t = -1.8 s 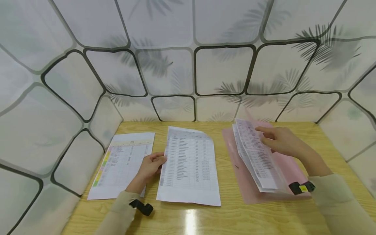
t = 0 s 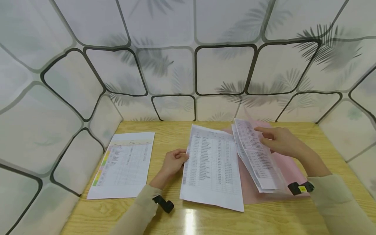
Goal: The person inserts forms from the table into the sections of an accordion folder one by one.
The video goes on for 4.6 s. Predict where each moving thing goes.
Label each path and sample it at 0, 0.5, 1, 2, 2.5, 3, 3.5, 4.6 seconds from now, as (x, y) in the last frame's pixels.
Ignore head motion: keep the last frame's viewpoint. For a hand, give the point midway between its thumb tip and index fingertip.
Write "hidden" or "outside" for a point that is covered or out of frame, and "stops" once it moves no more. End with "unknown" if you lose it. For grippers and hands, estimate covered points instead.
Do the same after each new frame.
white form with black printed table: (213, 166) (214, 162) (216, 160) (224, 162) (227, 163) (225, 162) (228, 163) (231, 164)
left hand: (189, 154) (189, 152) (190, 151) (199, 151) (203, 152) (202, 152) (209, 152) (215, 152)

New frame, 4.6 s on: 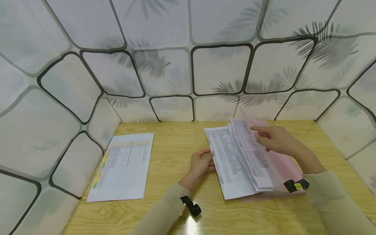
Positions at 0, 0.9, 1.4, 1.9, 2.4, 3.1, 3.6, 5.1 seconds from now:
white form with black printed table: (230, 164) (232, 165) (234, 165) (236, 167) (238, 167) (239, 167) (241, 167) hidden
left hand: (213, 152) (221, 154) (224, 154) (228, 155) (230, 156) (232, 155) (234, 156) (205, 149)

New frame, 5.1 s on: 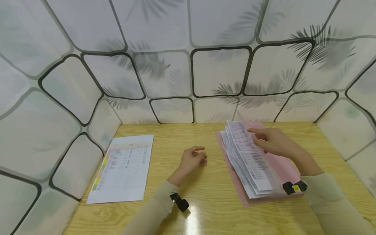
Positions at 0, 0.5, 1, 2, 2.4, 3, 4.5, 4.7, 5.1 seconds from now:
white form with yellow and green margin: (122, 168) (122, 168) (122, 168) (122, 168) (124, 168) (127, 168) (143, 167) (150, 166) (166, 163)
left hand: (204, 150) (180, 145) (162, 146) (123, 155) (112, 159) (109, 162) (119, 164) (128, 163) (144, 159)

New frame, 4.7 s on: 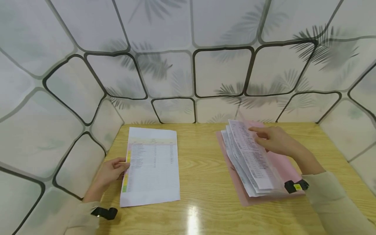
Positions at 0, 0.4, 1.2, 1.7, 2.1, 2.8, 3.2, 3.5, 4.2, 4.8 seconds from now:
white form with yellow and green margin: (152, 166) (167, 163) (188, 164) (196, 165) (200, 163) (209, 161) (214, 163) (217, 165) (218, 166) (223, 170)
left hand: (130, 163) (146, 159) (166, 158) (173, 157) (177, 155) (186, 156) (192, 158) (197, 160) (200, 161) (206, 162)

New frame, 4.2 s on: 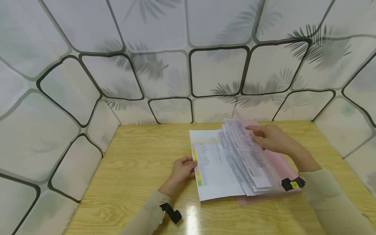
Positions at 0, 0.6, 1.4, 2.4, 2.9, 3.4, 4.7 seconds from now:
white form with yellow and green margin: (215, 165) (220, 169) (226, 170) (232, 172) (234, 173) (235, 176) (236, 177)
left hand: (197, 160) (203, 161) (217, 162) (226, 162) (229, 161) (230, 159) (223, 158)

